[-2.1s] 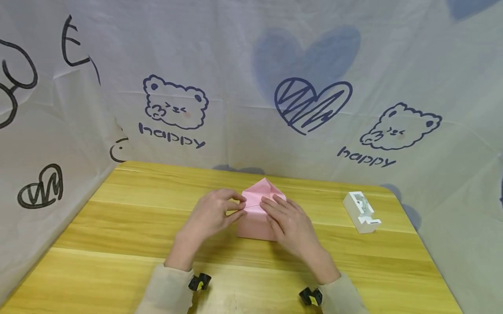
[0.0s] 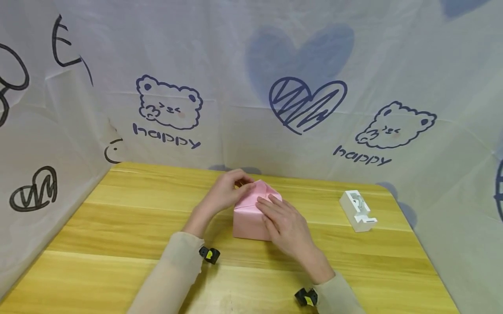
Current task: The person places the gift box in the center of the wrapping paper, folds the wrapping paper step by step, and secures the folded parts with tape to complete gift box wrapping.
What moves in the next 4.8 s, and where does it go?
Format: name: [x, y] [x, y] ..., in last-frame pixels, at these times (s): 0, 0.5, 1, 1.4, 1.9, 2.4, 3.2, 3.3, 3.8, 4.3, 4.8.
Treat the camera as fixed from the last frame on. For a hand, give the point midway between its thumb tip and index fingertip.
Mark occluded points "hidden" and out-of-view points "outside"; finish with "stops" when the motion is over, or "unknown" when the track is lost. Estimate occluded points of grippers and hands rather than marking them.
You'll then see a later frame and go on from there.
left hand: [253, 184] [257, 181] [258, 181] [260, 178] [250, 185] [248, 194] [248, 199] [247, 200] [248, 203] stops

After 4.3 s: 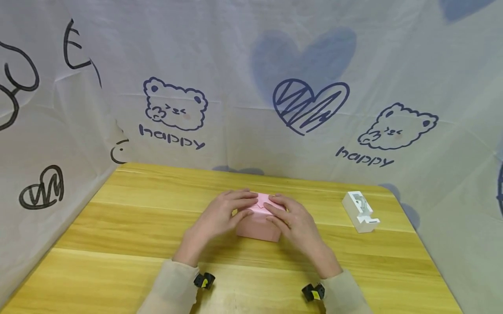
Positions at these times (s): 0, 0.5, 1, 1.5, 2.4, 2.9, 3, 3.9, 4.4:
right hand: [263, 210] [263, 209] [297, 194] [362, 198] [363, 214] stops

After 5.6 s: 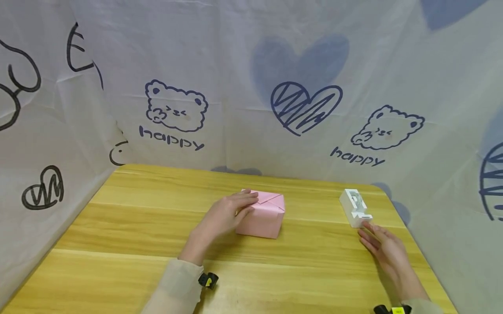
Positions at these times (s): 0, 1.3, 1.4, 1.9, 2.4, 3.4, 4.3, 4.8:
piece of clear tape: [365, 222] [365, 226] [364, 225] [366, 228] [334, 220] [265, 208] stops
right hand: [361, 220] [353, 227] [354, 227] [355, 228] [327, 219] [265, 209] [266, 212] [268, 220]

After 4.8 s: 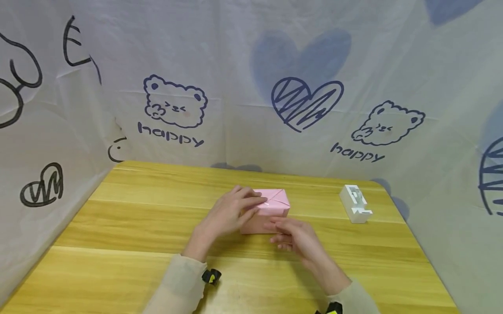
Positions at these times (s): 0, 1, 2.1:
piece of clear tape: [266, 206] [265, 204] [261, 225]
left hand: [261, 203] [255, 190] [245, 203]
right hand: [269, 217] [277, 194] [277, 208]

